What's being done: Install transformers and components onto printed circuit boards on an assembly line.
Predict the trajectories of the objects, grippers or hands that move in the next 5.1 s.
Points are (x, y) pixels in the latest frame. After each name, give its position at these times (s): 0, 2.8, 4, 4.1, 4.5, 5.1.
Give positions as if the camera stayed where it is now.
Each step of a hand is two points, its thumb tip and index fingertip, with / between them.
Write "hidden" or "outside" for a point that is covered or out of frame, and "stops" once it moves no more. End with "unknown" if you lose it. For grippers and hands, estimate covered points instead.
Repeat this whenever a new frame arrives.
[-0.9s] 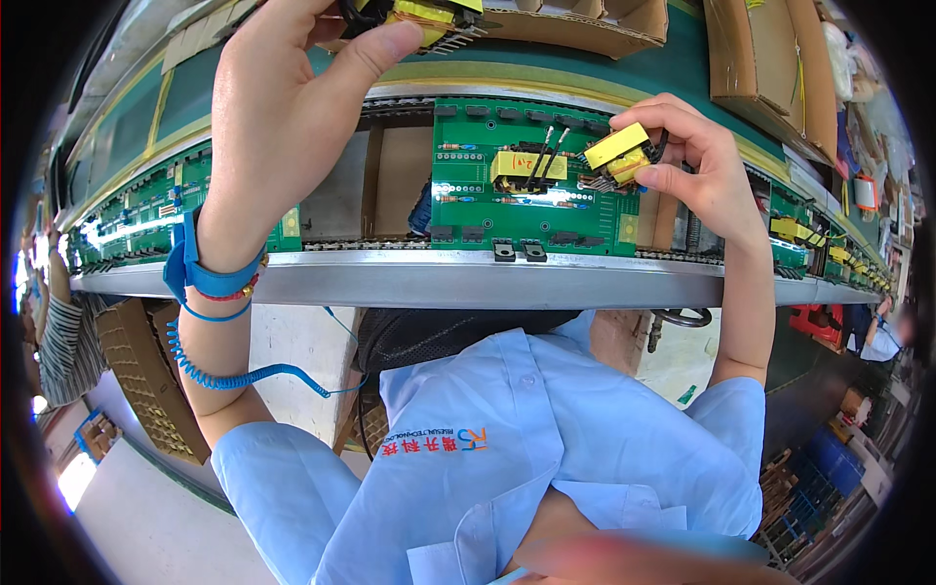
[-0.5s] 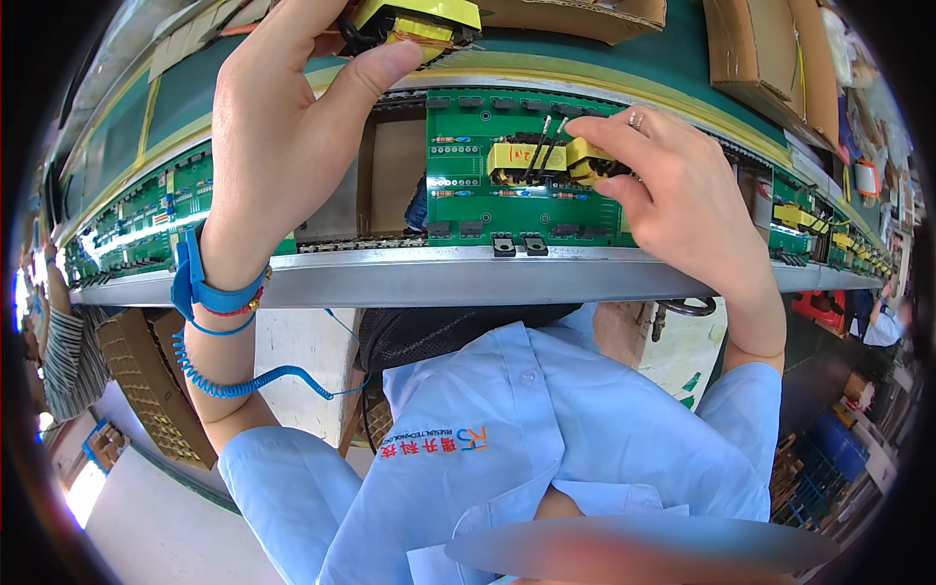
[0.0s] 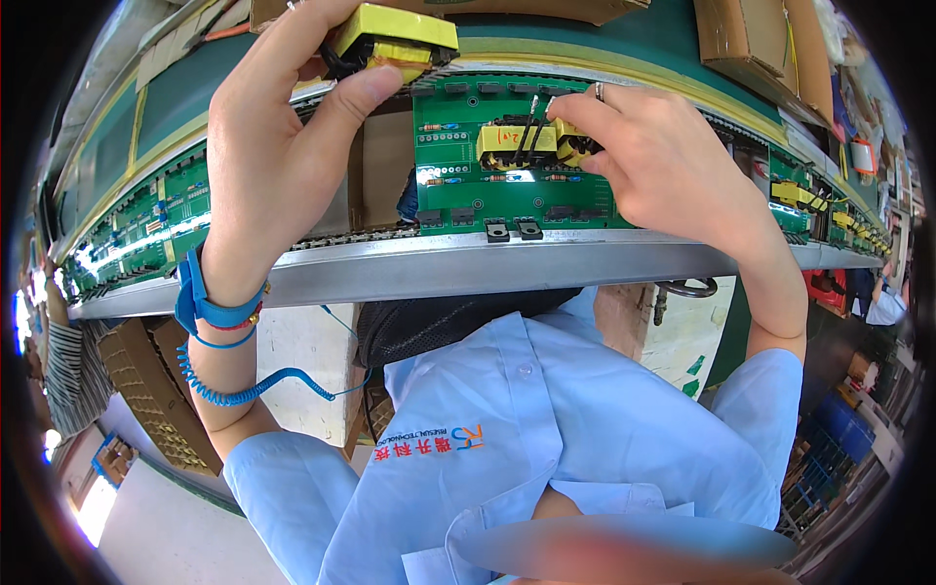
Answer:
yellow transformer: (576, 142) (598, 149) stops
yellow transformer: (395, 44) (463, 139) (491, 142) (487, 144) (461, 144) (425, 146)
yellow-green wire with ring terminal: hidden (780, 47) (607, 94) stops
left hand: (375, 76)/(382, 4) (440, 174)/(470, 128) (517, 175)/(524, 113) (508, 174)/(525, 124) (501, 169)/(513, 130) (407, 162)/(418, 121)
right hand: (603, 150)/(585, 123) (806, 30)/(784, 10) (576, 203)/(579, 138) (568, 193)/(568, 131) (567, 175)/(561, 126) (615, 212)/(615, 172)

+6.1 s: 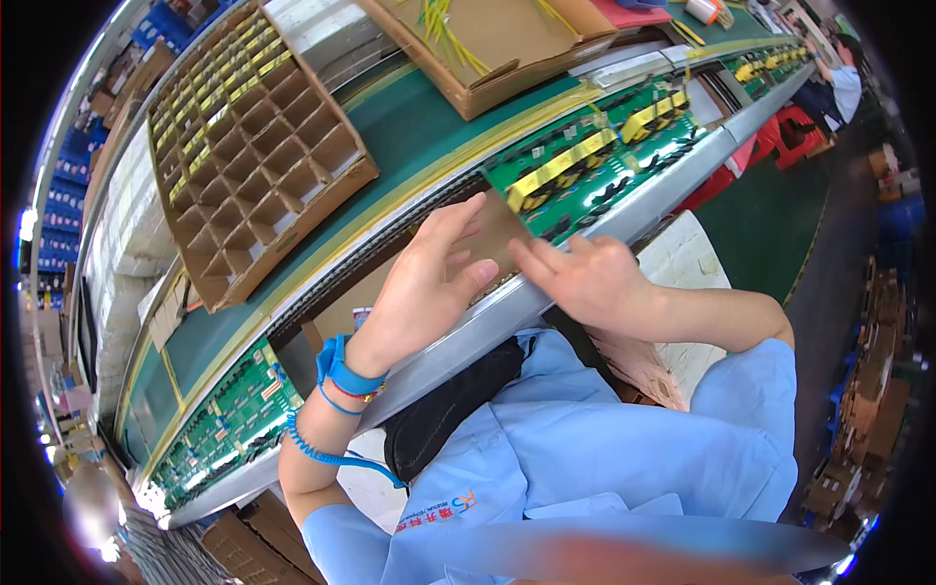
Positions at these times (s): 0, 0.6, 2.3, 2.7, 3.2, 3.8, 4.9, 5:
green circuit board: (563, 173) (680, 113) hidden hidden (679, 102) stops
green circuit board: (241, 409) (290, 371) (402, 291) stops
yellow transformer: hidden hidden hidden hidden (213, 155) (341, 313) (382, 295) (385, 296)
yellow transformer: hidden hidden (413, 31) (427, 80) (427, 95) (405, 124) hidden hidden
left hand: (492, 269)/(480, 199) (259, 391)/(239, 361) (233, 56)/(222, 65) (246, 105)/(226, 91) (236, 179)/(204, 165) (350, 329)/(324, 293) (379, 317)/(371, 274) (378, 316)/(377, 272)
right hand: (554, 277)/(526, 244) (691, 166)/(662, 137) outside (416, 72)/(419, 63) (426, 104)/(408, 74) (420, 134)/(403, 110) (424, 130)/(404, 106) (426, 129)/(405, 105)

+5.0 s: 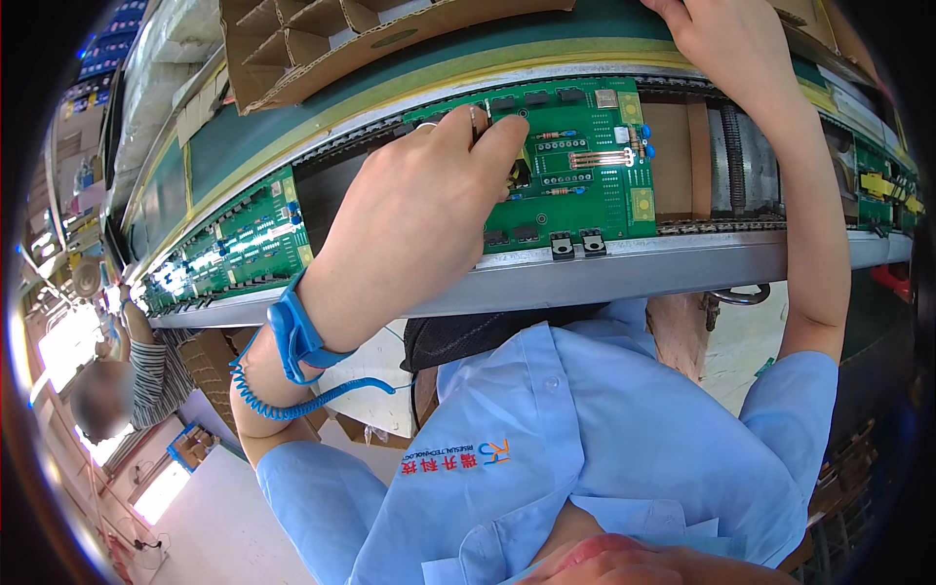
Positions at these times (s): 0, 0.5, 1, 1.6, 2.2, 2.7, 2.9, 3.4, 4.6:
yellow transformer: (510, 165) (497, 162) (483, 172) (479, 174) (486, 171) (492, 174) (488, 173) (494, 171) (503, 162)
yellow transformer: hidden hidden (597, 123) (598, 121) (602, 123) (584, 142) (575, 145) (564, 156) (581, 157)
left hand: (485, 187)/(516, 129) (490, 192)/(516, 136) (490, 199)/(502, 82) (498, 198)/(500, 90) (502, 194)/(505, 87) (506, 193)/(513, 89) (504, 192)/(515, 87) (504, 191)/(518, 87) (495, 197)/(496, 83)
right hand: outside outside (636, 143)/(595, 80) (636, 141)/(602, 77) (642, 142)/(603, 79) (632, 159)/(579, 110) (627, 161)/(578, 115) (602, 172)/(557, 136) (644, 81)/(610, 5)

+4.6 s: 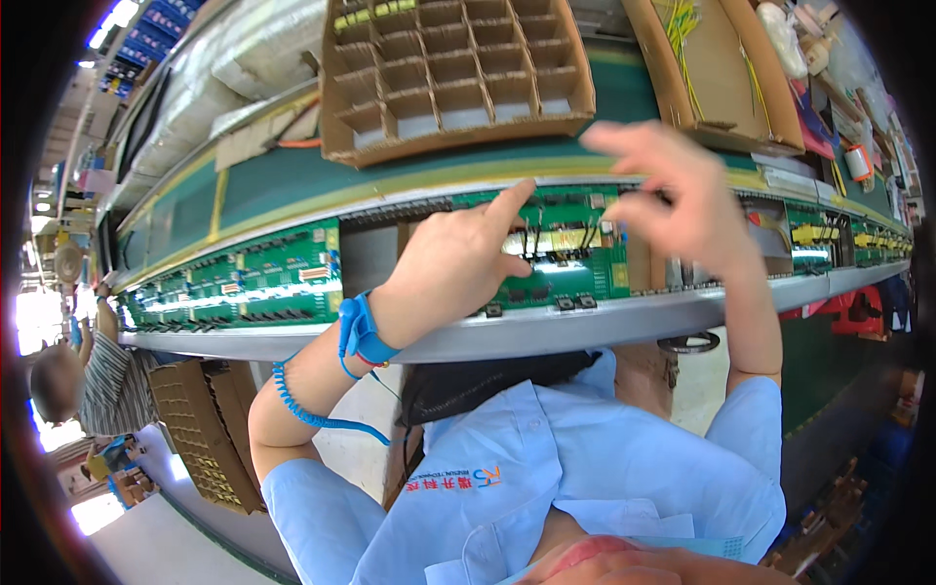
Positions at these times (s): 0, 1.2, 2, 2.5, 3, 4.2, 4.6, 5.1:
yellow transformer: hidden outside outside (355, 15) (414, 154) (431, 209) (433, 228) (438, 235)
yellow-green wire with ring terminal: hidden (734, 80) (649, 205) (647, 210) (642, 215) (635, 228) (583, 226) (583, 226)
left hand: (512, 269)/(527, 186) outside outside (352, 26)/outside (410, 177)/(397, 111) (427, 232)/(419, 179) (428, 248)/(426, 197) (432, 251)/(431, 205)
right hand: (625, 190)/(611, 139) (735, 37)/(735, 40) (647, 179)/(647, 175) (639, 189)/(646, 183) (642, 204)/(644, 192) (639, 221)/(637, 208) (644, 234)/(646, 183) (592, 273)/(593, 189)

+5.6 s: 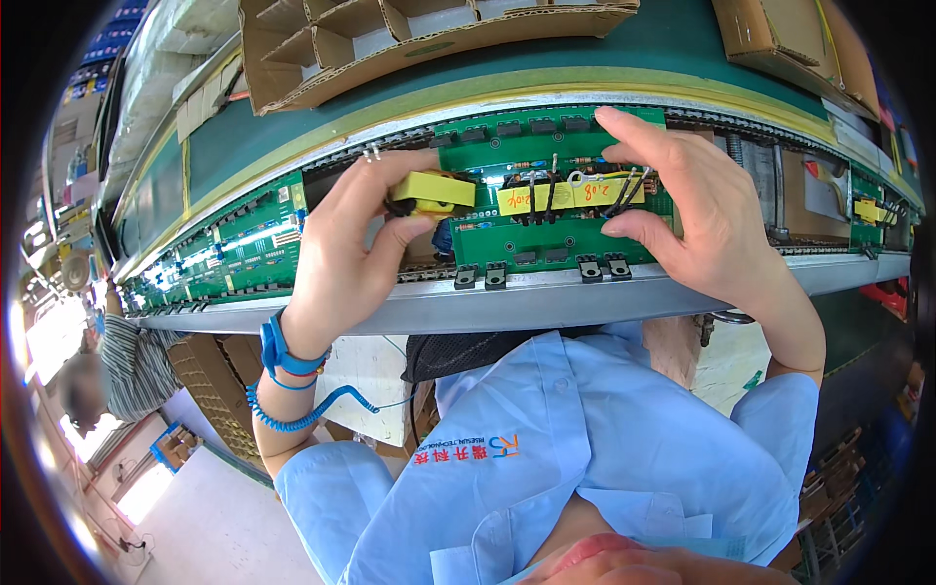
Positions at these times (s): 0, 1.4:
yellow transformer: (433, 195) (481, 199)
left hand: (414, 220)/(425, 160) (456, 235)/(483, 178)
right hand: (615, 226)/(600, 122) (718, 74)/(721, 3)

